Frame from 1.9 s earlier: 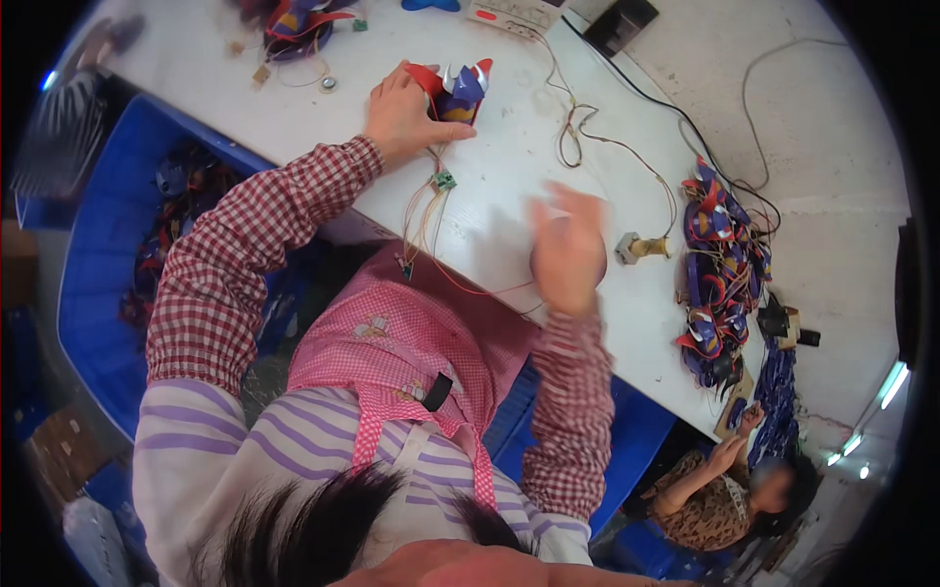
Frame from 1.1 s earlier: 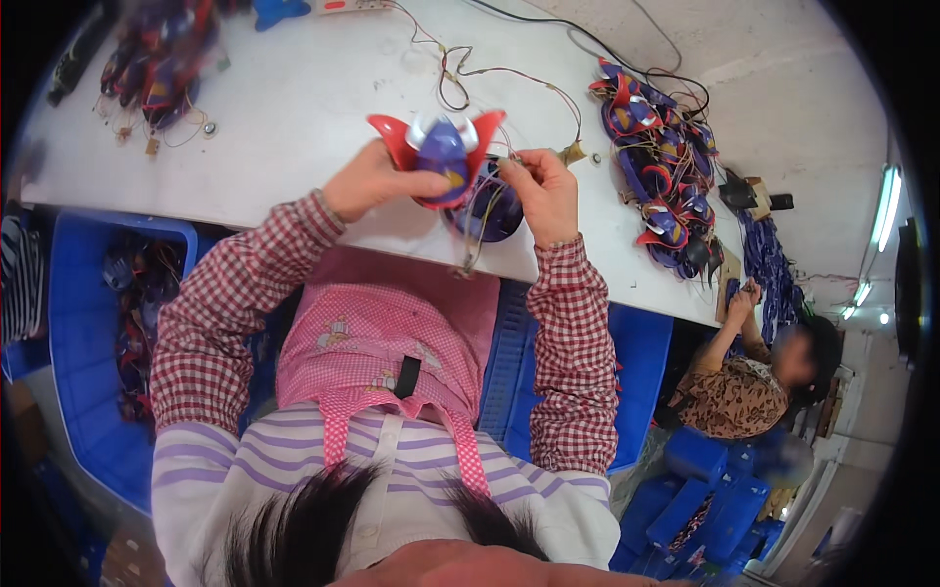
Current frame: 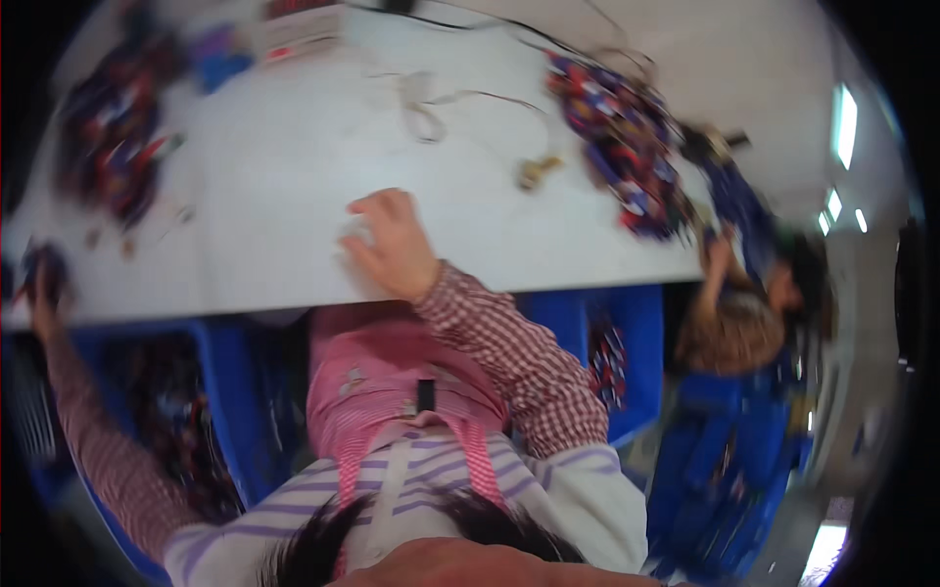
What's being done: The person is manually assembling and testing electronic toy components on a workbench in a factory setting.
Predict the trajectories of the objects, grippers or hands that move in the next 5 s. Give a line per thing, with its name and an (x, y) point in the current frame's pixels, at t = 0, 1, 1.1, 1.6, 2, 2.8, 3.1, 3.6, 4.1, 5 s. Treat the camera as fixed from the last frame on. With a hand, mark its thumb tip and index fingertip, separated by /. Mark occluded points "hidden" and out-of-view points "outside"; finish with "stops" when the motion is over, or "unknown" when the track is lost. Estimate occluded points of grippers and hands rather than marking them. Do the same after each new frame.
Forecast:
purple horned toy head with red collar: (641, 201) (641, 201) (641, 201) (637, 205) (690, 179) (290, 193) (280, 187) (268, 200) stops
round purple toy base: hidden (620, 211) (620, 209) (647, 219) (668, 257) (521, 255) (484, 218) (482, 215) (476, 219) (490, 233)
wire harness with small circuit boards: hidden hidden hidden hidden (679, 267) (299, 283) (279, 273) stops
taped power test probe: (536, 172) (536, 172) (536, 172) (536, 172) (536, 172) (536, 172) (536, 172) (539, 172) (506, 210) (501, 232)
left hand: (100, 220)/(86, 169) (554, 248)/(579, 218) (584, 247)/(609, 214) (630, 221)/(643, 189) (688, 211)/(684, 158) (281, 211)/(310, 185) (266, 206)/(295, 183) (449, 189)/(432, 174) (454, 187)/(450, 176) (347, 416)/(344, 400)
right hand: (354, 242)/(357, 212) (640, 214)/(638, 219) (637, 213)/(634, 217) (659, 232)/(658, 231) (686, 262)/(682, 257) (553, 284)/(546, 282) (516, 239)/(507, 243) (531, 167)/(536, 155) (500, 218)/(506, 201) (476, 309)/(472, 297)

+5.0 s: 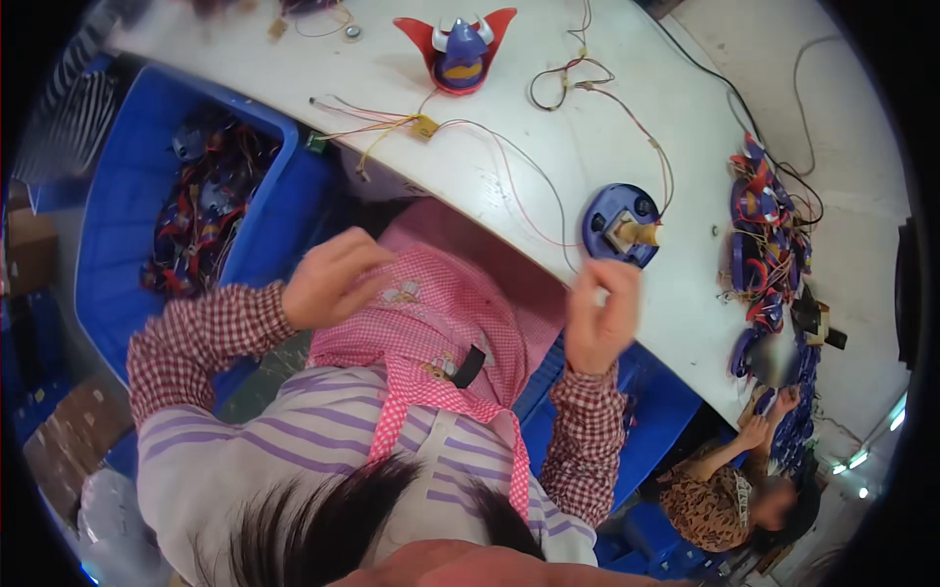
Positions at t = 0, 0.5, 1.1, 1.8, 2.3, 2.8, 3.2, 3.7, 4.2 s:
wire harness with small circuit boards: (423, 128) (419, 126) (437, 135) (450, 139) (450, 141) (460, 143) (464, 139) (466, 138) (469, 150)
left hand: (380, 277)/(392, 259) (386, 206)/(366, 160) (344, 169)/(353, 155) (369, 218)/(370, 202) (377, 233)/(391, 208) (392, 238)/(403, 211) (398, 235)/(411, 215) (410, 231)/(420, 216) (427, 233)/(438, 220)
right hand: (579, 276)/(588, 260) (426, 135)/(423, 110) (465, 140)/(457, 127) (395, 211)/(409, 191) (410, 210)/(397, 211) (428, 228)/(417, 229) (435, 228)/(429, 234) (435, 222)/(430, 230) (433, 238)/(431, 233)

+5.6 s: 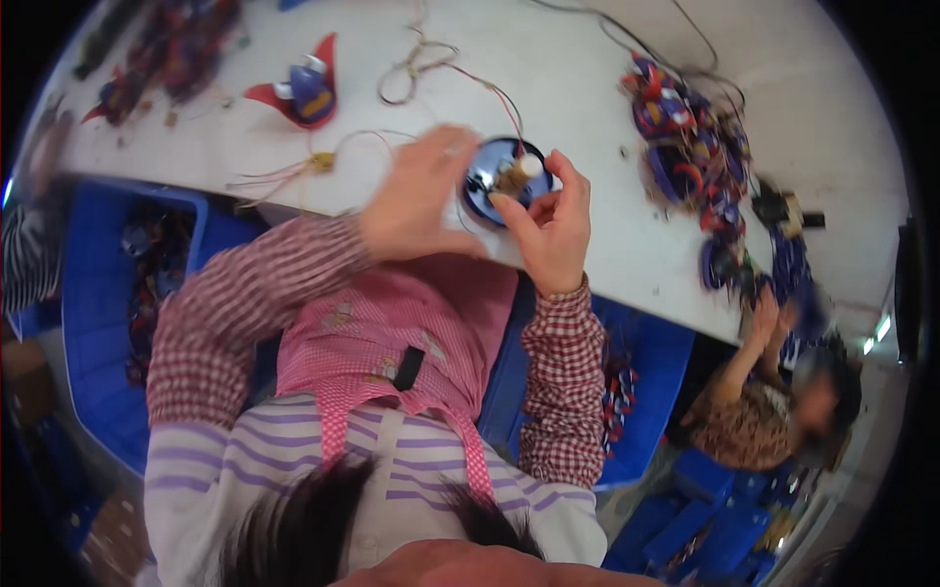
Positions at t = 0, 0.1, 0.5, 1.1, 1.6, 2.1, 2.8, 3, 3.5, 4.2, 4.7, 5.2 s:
purple horned toy head with red collar: (307, 92) (307, 92) (307, 92) (329, 88) (335, 79) (477, 136) (354, 138) (112, 210) hidden hidden hidden hidden
round purple toy base: (505, 182) (510, 197) (520, 194) (503, 193) (503, 193) (503, 193) (374, 205) (151, 217) hidden hidden hidden hidden
wire harness with small circuit boards: (320, 161) (320, 161) (320, 161) (320, 161) (321, 167) (502, 183) hidden hidden hidden hidden hidden hidden
taped power test probe: (517, 173) (528, 184) (595, 166) (605, 177) stops
purple horned toy head with red collar: hidden hidden hidden hidden hidden hidden hidden hidden hidden hidden (694, 250) (675, 269)
left hand: (478, 244)/(480, 139) (504, 238)/(511, 145) (510, 237)/(509, 147) (342, 124)/(313, 92) (345, 98)/(336, 95) (476, 158)/(485, 130) (362, 201)/(373, 127) (131, 236)/(129, 187) (210, 228)/(212, 214) (417, 243)/(425, 226) (700, 263)/(718, 232) (680, 280)/(679, 231)
right hand: (505, 201)/(547, 162) (508, 189)/(537, 162) (594, 155)/(598, 149) (354, 182)/(340, 147) (335, 169)/(335, 156) (515, 185)/(512, 180) (426, 132)/(434, 104) (270, 193)/(269, 162) (335, 246)/(336, 227) (709, 286)/(710, 281) (689, 274)/(684, 277) (710, 275)/(696, 278)

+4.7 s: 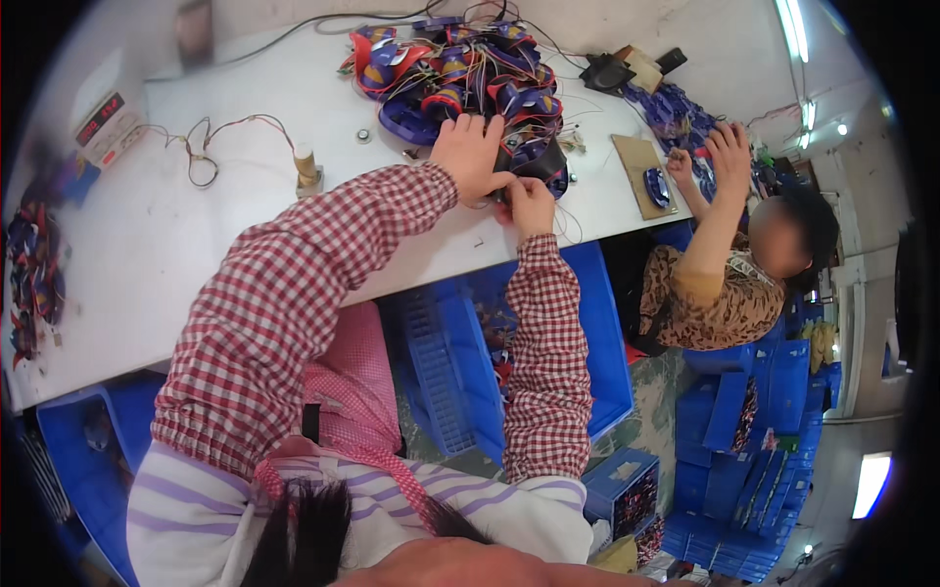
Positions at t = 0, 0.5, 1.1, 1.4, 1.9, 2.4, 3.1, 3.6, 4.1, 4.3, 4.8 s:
taped power test probe: (307, 175) (307, 175) (307, 175) (307, 175) (307, 175) (307, 175) (307, 175) (241, 212) (229, 254) (227, 271) (225, 260)
purple horned toy head with red collar: (488, 158) (477, 195) (343, 261) (222, 285) (71, 364) (90, 307) (86, 293) stops
round purple toy base: hidden (538, 163) (433, 222) (441, 293) (358, 271) (251, 276) (251, 255) (251, 255) (242, 264) (233, 266) (224, 280)
wire harness with small circuit boards: hidden hidden (423, 212) (337, 228) (139, 347) (133, 310) stops
left hand: (506, 166)/(504, 119) (489, 202)/(457, 152) (351, 248)/(343, 229) (221, 284)/(229, 245) (81, 384)/(59, 337) (90, 312)/(84, 293) (107, 228)/(88, 258) (208, 229)/(205, 218) (227, 238)/(224, 234) (222, 243)/(217, 240) (214, 244)/(211, 238)
right hand: (515, 181)/(515, 185) (539, 165)/(529, 177) (467, 227)/(468, 212) (466, 252)/(449, 230) (391, 256)/(365, 227) (279, 295)/(284, 292) (308, 198)/(345, 145) (241, 208)/(258, 193) (239, 255)/(234, 239) (237, 267)/(230, 255) (227, 270)/(233, 252)

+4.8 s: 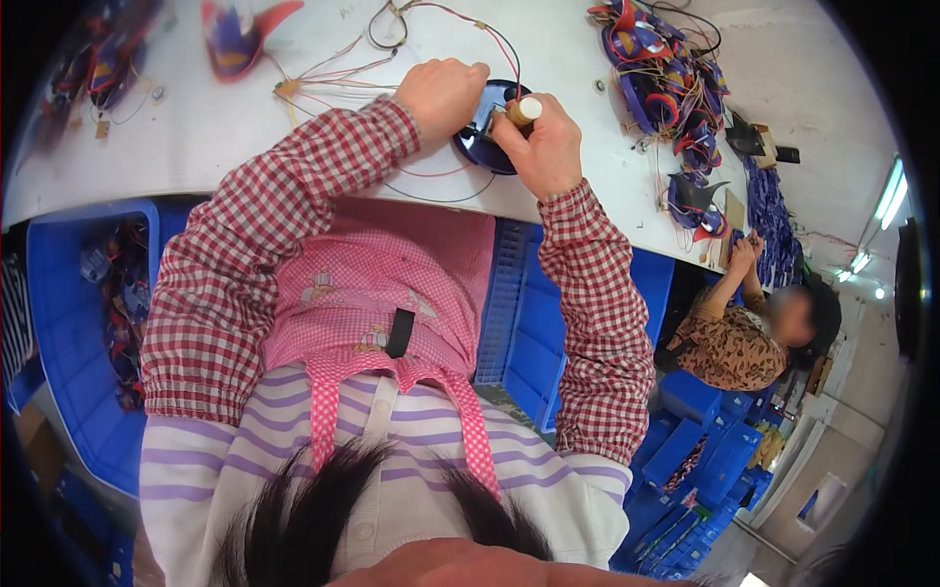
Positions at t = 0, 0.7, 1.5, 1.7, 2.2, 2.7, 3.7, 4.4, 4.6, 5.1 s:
taped power test probe: (515, 114) (536, 128) stops
round purple toy base: (493, 129) (524, 133) stops
wire harness with small circuit boards: (288, 90) (288, 90) (293, 88) (297, 91) (299, 92) (299, 89) (306, 98) (293, 88) (305, 97) (287, 107)
left hand: (474, 87)/(466, 79) (375, 114)/(375, 97) (391, 130)/(401, 107) (378, 155)/(386, 128) (289, 129)/(298, 92) (290, 93)/(299, 75) (307, 149)/(322, 107) (362, 149)/(371, 144) (379, 154)/(392, 154) (383, 135)/(388, 152)
right hand: (497, 122)/(514, 111) (440, 96)/(428, 71) (424, 99)/(427, 82) (422, 97)/(426, 81) (377, 163)/(373, 150) (389, 124)/(377, 123) (391, 131)/(386, 129) (430, 111)/(424, 74) (442, 113)/(439, 89) (403, 134)/(407, 121)

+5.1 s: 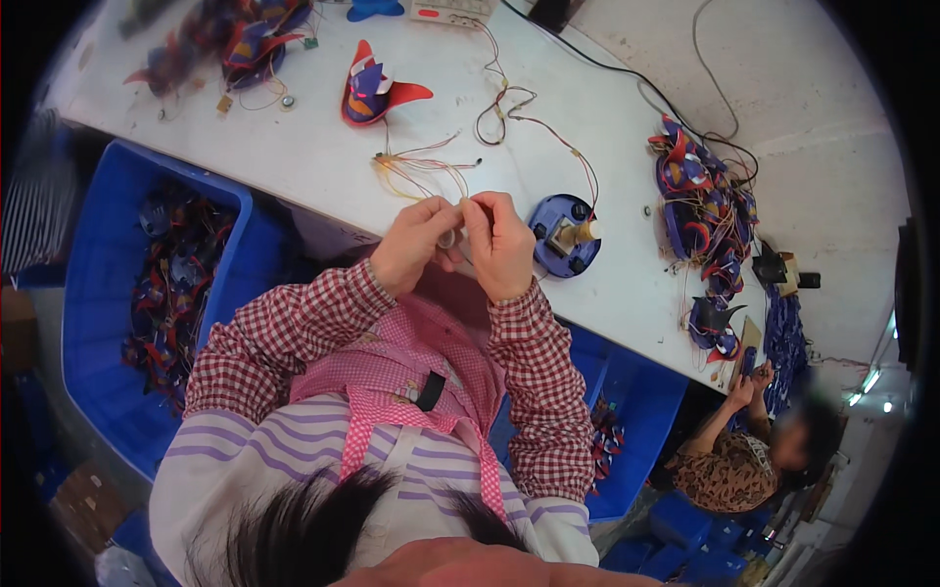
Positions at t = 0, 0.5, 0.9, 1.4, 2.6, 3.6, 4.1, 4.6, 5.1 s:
taped power test probe: (577, 235) (577, 235) (577, 235) (577, 235) (582, 229) (639, 218) stops
purple horned toy head with red collar: (369, 91) (369, 91) (369, 91) (369, 91) (369, 91) (374, 85) (499, 137) (573, 218) (107, 216)
round purple toy base: (564, 236) (564, 236) (564, 236) (564, 236) (562, 238) (558, 224) (558, 224) (554, 258) hidden
wire harness with small circuit boards: (386, 161) (385, 154) (384, 156) (382, 153) (399, 155) (412, 132) (569, 202) hidden hidden
left hand: (460, 209)/(459, 224) (460, 207)/(455, 220) (466, 210)/(459, 225) (459, 210)/(458, 219) (552, 263)/(564, 190) (384, 114)/(372, 63) (500, 164)/(506, 121) (552, 238)/(529, 184) (117, 248)/(99, 210)
right hand: (475, 212)/(481, 203) (478, 222)/(477, 213) (478, 228)/(482, 216) (480, 221)/(480, 212) (565, 228)/(575, 222) (392, 147)/(398, 141) (572, 177)/(570, 182) (583, 229)/(603, 211) (345, 246)/(336, 213)

